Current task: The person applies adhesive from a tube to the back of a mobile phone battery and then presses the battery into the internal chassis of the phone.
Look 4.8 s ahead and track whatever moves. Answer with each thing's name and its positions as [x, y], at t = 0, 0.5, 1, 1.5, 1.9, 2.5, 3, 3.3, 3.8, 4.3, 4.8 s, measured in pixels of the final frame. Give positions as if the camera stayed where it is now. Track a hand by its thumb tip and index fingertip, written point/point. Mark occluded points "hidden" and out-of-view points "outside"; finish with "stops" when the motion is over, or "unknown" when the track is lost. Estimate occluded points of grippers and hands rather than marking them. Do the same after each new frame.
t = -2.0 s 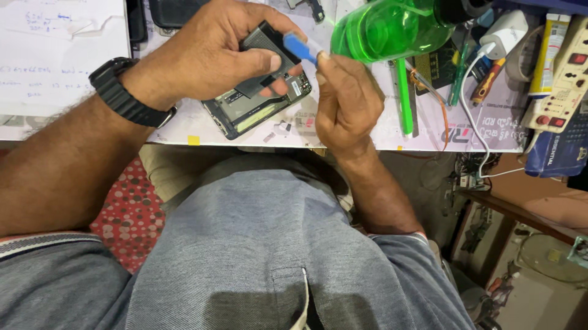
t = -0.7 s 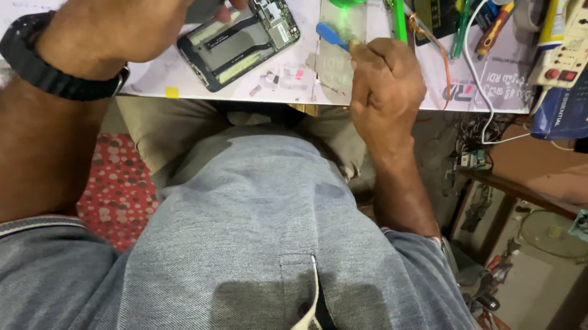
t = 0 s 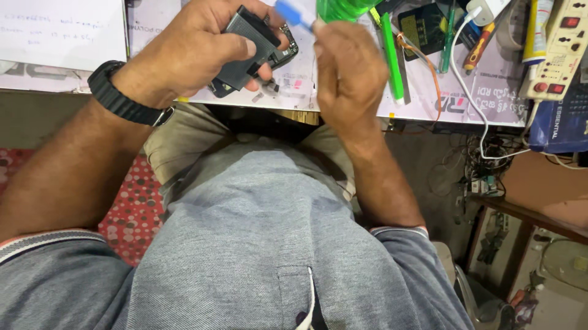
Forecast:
black phone battery: [246, 48] [251, 51] [262, 51] [262, 53] [256, 41] [259, 31] [267, 32] [252, 23] [254, 34] [260, 36] [264, 34]
blue toothbrush: [305, 26] [295, 37] [294, 57] [299, 43] [270, 69] [276, 46] [291, 35] [271, 63] [271, 27] [291, 27] [279, 31]
left hand: [250, 49]/[280, 24] [253, 53]/[283, 33] [266, 53]/[285, 27] [261, 33]/[288, 23] outside/[275, 19] outside/[277, 3] outside outside outside outside outside/[276, 3]
right hand: [319, 45]/[314, 24] [319, 46]/[313, 26] [309, 69]/[311, 52] [316, 58]/[315, 41] [292, 78]/[283, 64] [297, 65]/[295, 44] [299, 50]/[299, 33] [305, 62]/[298, 45] [298, 51]/[291, 21] [295, 62]/[286, 39] [299, 51]/[290, 31]

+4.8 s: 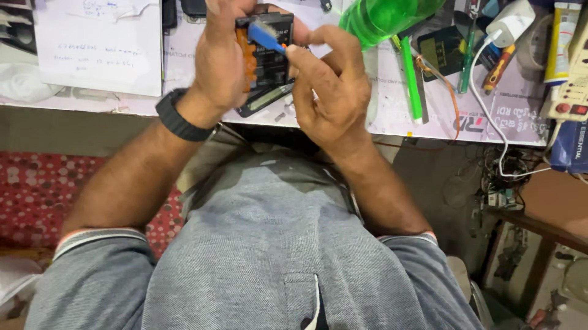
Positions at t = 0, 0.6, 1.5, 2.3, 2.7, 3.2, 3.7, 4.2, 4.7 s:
black phone battery: [266, 52] [259, 57] [265, 61] [262, 63] [264, 62] [262, 63] [262, 68] [255, 60] [253, 50]
blue toothbrush: [281, 50] [288, 51] [287, 54] [285, 57] [298, 59] [300, 58] [286, 61] [333, 63] [277, 49]
left hand: [204, 5]/[280, 23] [219, 12]/[283, 28] [238, 20]/[289, 45] [241, 23]/[288, 46] [238, 25]/[288, 45] [243, 24]/[291, 50] [248, 24]/[287, 52] outside/[281, 40] outside/[276, 37]
right hand: [301, 67]/[290, 49] [309, 63]/[296, 48] [312, 63]/[299, 50] [312, 65]/[299, 52] [311, 68]/[299, 54] [316, 65]/[302, 51] [311, 69]/[301, 57] [345, 77]/[337, 61] [304, 61]/[290, 45]

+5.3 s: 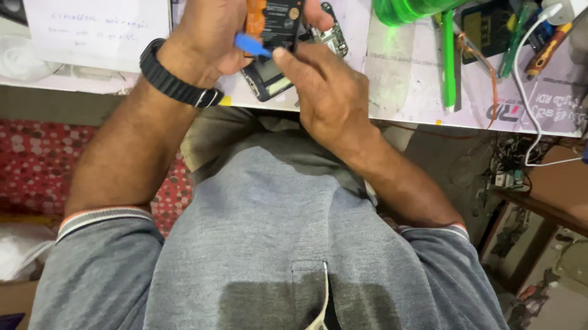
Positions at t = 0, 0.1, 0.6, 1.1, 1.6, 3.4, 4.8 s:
black phone battery: [273, 20] [269, 20] [262, 18] [259, 14] [256, 19] [264, 25] [235, 23]
blue toothbrush: [269, 54] [283, 37] [314, 31] [277, 35] [273, 17] [401, 62] [401, 62]
left hand: outside/[299, 6] outside/[300, 2] outside outside outside outside [257, 66]/[264, 4]
right hand: [306, 58]/[286, 38] [306, 59]/[288, 42] [324, 60]/[309, 43] [310, 44]/[294, 24] [312, 33]/[298, 7] [349, 89]/[353, 79] [507, 77]/[536, 74]

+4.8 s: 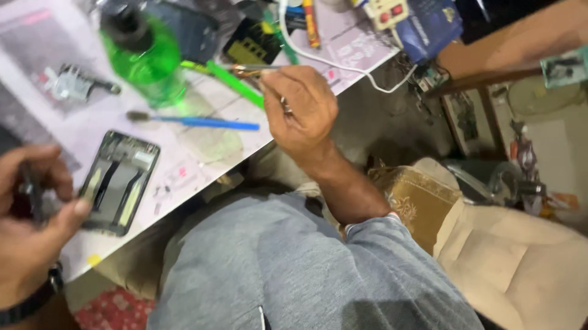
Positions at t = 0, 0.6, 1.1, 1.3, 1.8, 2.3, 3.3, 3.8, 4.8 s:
black phone battery: [33, 194] [123, 200] [121, 202] [120, 199] [41, 213] [28, 234] [145, 182] [138, 175] [138, 175]
yellow glue tube: hidden hidden hidden [314, 32] [163, 138] [156, 157] [174, 165] [180, 177] [181, 162]
small white tube cap: hidden hidden hidden [310, 95] [196, 179] [158, 162] [174, 163] [178, 170] [153, 184]
left hand: [92, 201]/[55, 159] [155, 208]/[130, 155] [152, 206]/[125, 154] [157, 202]/[129, 149] [32, 203]/[100, 159] outside/[55, 176] [154, 165]/[134, 171] [151, 189]/[132, 180] [149, 196]/[128, 197]
right hand: [262, 80]/[266, 72] [332, 10]/[333, 4] [344, 2]/[347, 10] [314, 57]/[309, 20] [211, 123]/[196, 107] [188, 138]/[189, 117] [213, 138]/[210, 116] [221, 147]/[224, 126] [213, 135]/[204, 123]

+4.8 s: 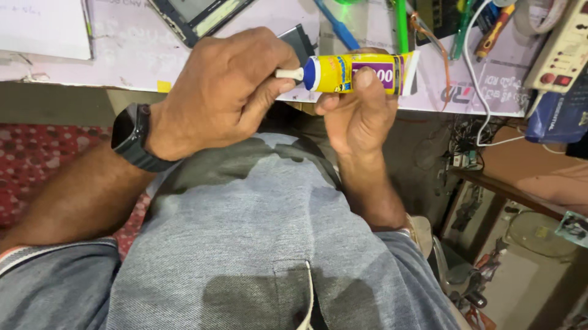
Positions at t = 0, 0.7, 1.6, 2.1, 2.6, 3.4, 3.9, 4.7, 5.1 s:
yellow glue tube: [360, 73] [371, 67] [415, 88] [395, 86] [404, 86] [361, 76] [377, 81] [390, 87] [384, 97]
small white tube cap: [288, 74] [308, 58] hidden hidden hidden hidden hidden hidden hidden
left hand: [303, 82]/[275, 68] [308, 68]/[296, 53] [336, 84]/[335, 78] [320, 78]/[320, 76] [335, 90]/[327, 78] [308, 80]/[292, 70] [300, 66]/[289, 58] [279, 97]/[265, 101] [292, 85]/[283, 84]
right hand: [367, 72]/[360, 54] [379, 67]/[369, 58] [434, 92]/[424, 75] [406, 92]/[396, 74] [382, 75]/[378, 62] [359, 63]/[335, 60] [362, 69]/[349, 58] [374, 79]/[367, 64] [349, 95]/[361, 67]

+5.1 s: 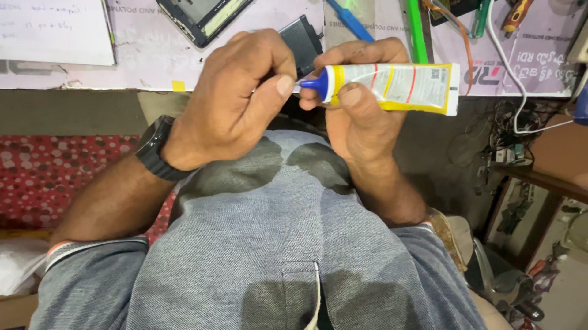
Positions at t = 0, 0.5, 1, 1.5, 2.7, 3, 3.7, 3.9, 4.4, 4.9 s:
black phone battery: [300, 44] [300, 44] [277, 61] [276, 65] [254, 72] stops
yellow glue tube: [388, 87] [407, 73] [401, 83] [426, 96] [418, 100] [408, 102] [398, 104] [396, 102] [387, 104] [405, 94]
left hand: [285, 81]/[276, 80] [262, 79]/[246, 75] [265, 106]/[244, 54] [260, 115]/[255, 78] [217, 83]/[182, 31] [217, 82]/[182, 27] [223, 84]/[188, 39] [224, 83]/[195, 35] [215, 85]/[191, 26] [235, 98]/[216, 57]
right hand: [348, 88]/[362, 58] [379, 77]/[383, 53] [378, 78]/[400, 56] [415, 98]/[429, 69] [398, 102]/[426, 79] [387, 102]/[413, 75] [373, 105]/[406, 85] [373, 104]/[402, 83] [363, 109]/[390, 82] [375, 97]/[403, 65]

